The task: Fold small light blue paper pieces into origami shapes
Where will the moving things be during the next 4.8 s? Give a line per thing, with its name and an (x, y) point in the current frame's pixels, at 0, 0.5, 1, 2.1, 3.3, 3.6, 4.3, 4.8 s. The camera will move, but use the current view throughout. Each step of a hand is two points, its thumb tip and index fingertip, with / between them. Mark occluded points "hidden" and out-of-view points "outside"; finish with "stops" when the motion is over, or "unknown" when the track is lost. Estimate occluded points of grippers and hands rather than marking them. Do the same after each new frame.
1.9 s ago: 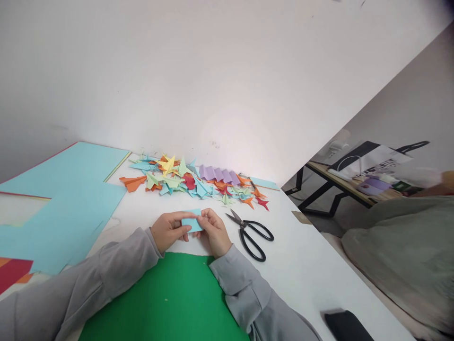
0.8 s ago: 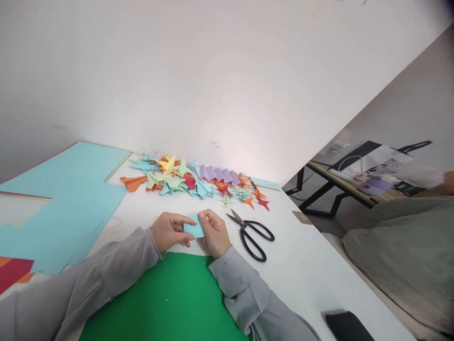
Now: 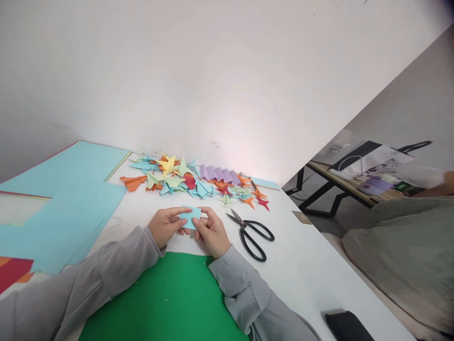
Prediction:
small light blue paper piece: (190, 219) (190, 223) (190, 218) (190, 214) stops
left hand: (190, 221)/(194, 210) (192, 227)/(195, 210) (190, 216)/(193, 203) (193, 226)/(191, 212) (192, 223)/(191, 217) (190, 222)/(188, 212) (190, 222)/(188, 218) (193, 224)/(192, 215)

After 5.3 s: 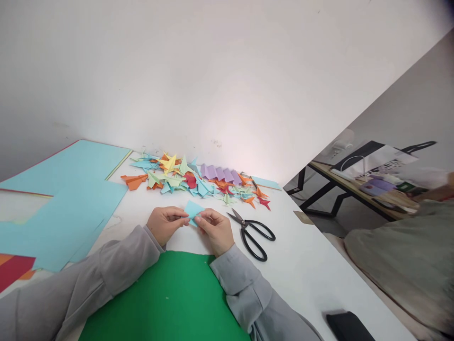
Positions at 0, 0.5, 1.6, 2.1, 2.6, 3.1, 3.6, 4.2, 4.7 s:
left hand: (193, 220)/(190, 217) (192, 220)/(190, 218) (195, 224)/(179, 220) (191, 214)/(181, 210) (195, 223)/(183, 212) (194, 223)/(183, 214) (194, 222)/(184, 215) (190, 214)/(186, 212) (190, 214)/(186, 211)
right hand: (195, 217)/(199, 217) (197, 215)/(202, 218) (196, 216)/(206, 215) (196, 217)/(205, 207) (196, 217)/(204, 208) (194, 218)/(199, 212) (193, 218)/(200, 223) (195, 216)/(204, 224) (195, 217)/(204, 225)

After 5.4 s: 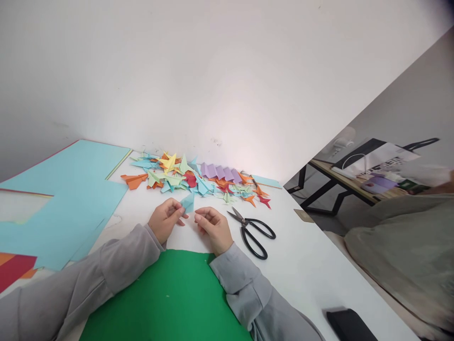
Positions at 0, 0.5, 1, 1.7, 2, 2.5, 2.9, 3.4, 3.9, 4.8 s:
small light blue paper piece: (189, 203) (194, 205) (203, 214) (185, 208) (187, 210) (188, 205) (188, 209) stops
left hand: (188, 208)/(182, 211) (186, 203)/(178, 209) (186, 206)/(183, 217) (184, 203)/(174, 204) (185, 204)/(176, 206) (193, 213)/(182, 206) (194, 217)/(185, 206) (194, 215)/(181, 208) (192, 214)/(193, 208) (192, 221)/(191, 210)
right hand: (194, 216)/(196, 214) (208, 208)/(207, 214) (212, 206)/(210, 210) (194, 228)/(186, 215) (185, 227)/(183, 222) (195, 215)/(197, 218) (194, 215)/(197, 213) (195, 216)/(196, 221) stops

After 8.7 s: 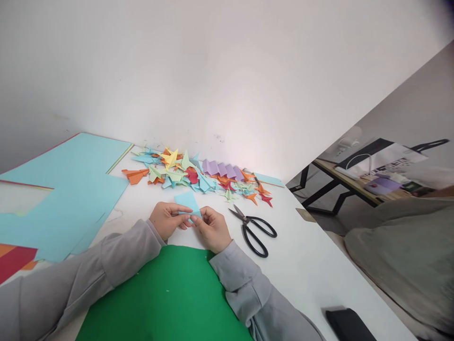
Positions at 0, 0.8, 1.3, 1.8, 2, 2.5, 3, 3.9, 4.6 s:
left hand: (193, 217)/(193, 212) (191, 211)/(188, 205) (194, 216)/(192, 211) (194, 220)/(194, 208) (193, 220)/(193, 209) (194, 217)/(188, 202) (193, 213)/(190, 201) (192, 209)/(182, 190) (195, 214)/(187, 202)
right hand: (191, 215)/(195, 219) (201, 207)/(196, 214) (190, 219)/(192, 218) (191, 219)/(194, 218) (190, 219)/(193, 218) (192, 218)/(195, 217) (194, 217)/(196, 217) (197, 211)/(197, 219) (190, 218)/(190, 215)

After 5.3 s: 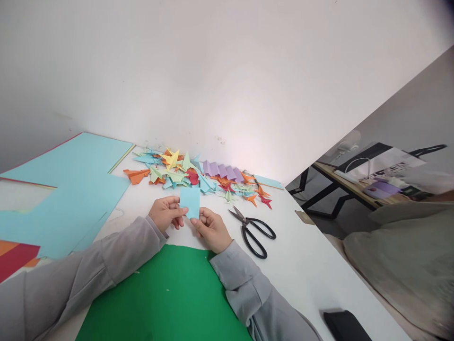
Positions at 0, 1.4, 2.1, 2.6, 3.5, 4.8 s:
small light blue paper piece: (189, 203) (191, 209) (195, 205) stops
left hand: (193, 209)/(188, 204) (189, 204)/(187, 197) (194, 209)/(191, 203) (197, 217)/(192, 208) stops
right hand: (191, 218)/(190, 217) (193, 222)/(188, 212) (196, 213)/(196, 217) (196, 213)/(201, 206) (195, 213)/(198, 217) (199, 211)/(202, 214)

